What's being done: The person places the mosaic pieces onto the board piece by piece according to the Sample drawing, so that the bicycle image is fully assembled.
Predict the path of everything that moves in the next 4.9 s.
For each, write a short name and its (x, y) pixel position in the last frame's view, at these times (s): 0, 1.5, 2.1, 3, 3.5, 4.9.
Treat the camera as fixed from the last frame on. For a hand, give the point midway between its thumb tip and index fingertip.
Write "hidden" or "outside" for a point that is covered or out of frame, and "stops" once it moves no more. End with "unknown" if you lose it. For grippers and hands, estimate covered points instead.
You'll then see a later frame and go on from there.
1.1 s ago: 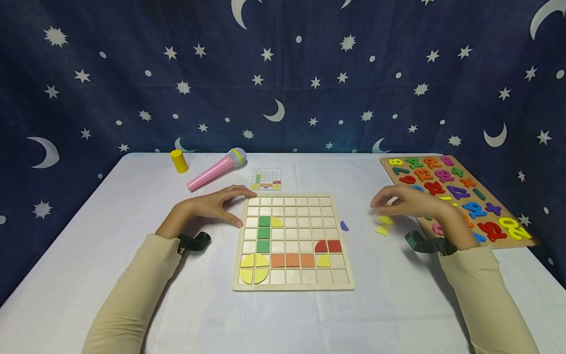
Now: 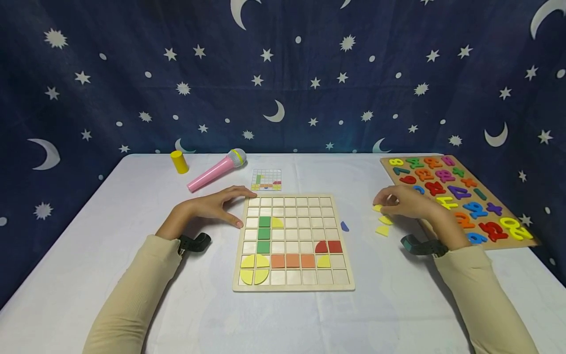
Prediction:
yellow quarter-circle mosaic piece: (378, 208) (363, 217) (349, 235) (340, 256) (338, 262) (337, 262)
right hand: (380, 210) (363, 221) (349, 241) (343, 260) (342, 264) (378, 218)

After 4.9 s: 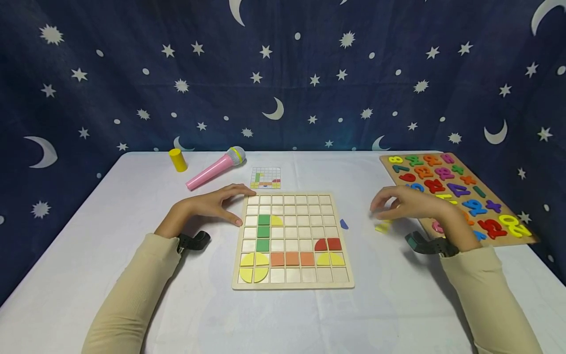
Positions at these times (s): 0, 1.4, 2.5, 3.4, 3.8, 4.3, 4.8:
yellow quarter-circle mosaic piece: (386, 221) (372, 218) (354, 229) (334, 258) (329, 269) (326, 274) (325, 273)
right hand: (378, 216) (375, 222) (358, 233) (337, 265) (333, 277) stops

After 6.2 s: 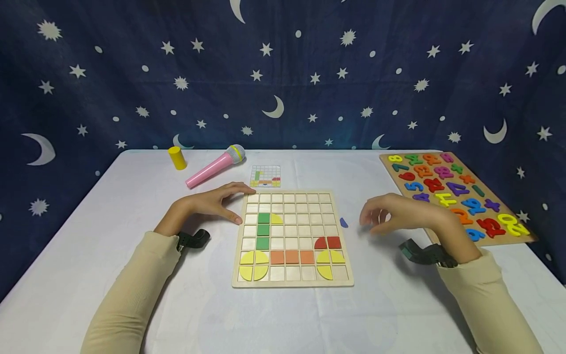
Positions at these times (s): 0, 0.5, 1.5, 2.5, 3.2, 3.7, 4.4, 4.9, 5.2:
yellow quarter-circle mosaic piece: hidden (381, 229) (370, 228) (362, 234) (345, 259) (340, 269) stops
right hand: (369, 233) (381, 236) (372, 235) (363, 239) (345, 265) (341, 273) (341, 272) (344, 241) (346, 229)

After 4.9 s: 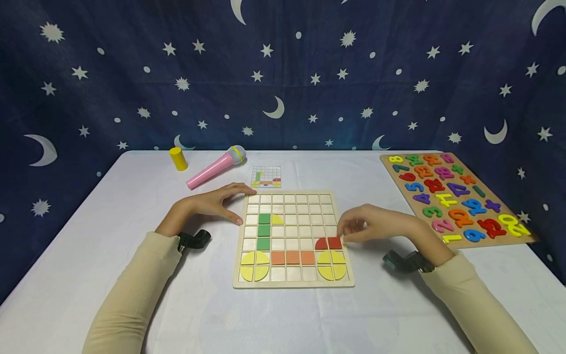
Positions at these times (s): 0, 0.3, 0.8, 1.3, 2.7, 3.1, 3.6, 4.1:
small blue mosaic piece: (344, 223) (344, 223) (344, 223) (345, 220) (327, 240) (311, 261) (301, 274) (292, 272)
right hand: (345, 242) (347, 229) (345, 227) (347, 224) (328, 246) (312, 267) (302, 280) (296, 277)

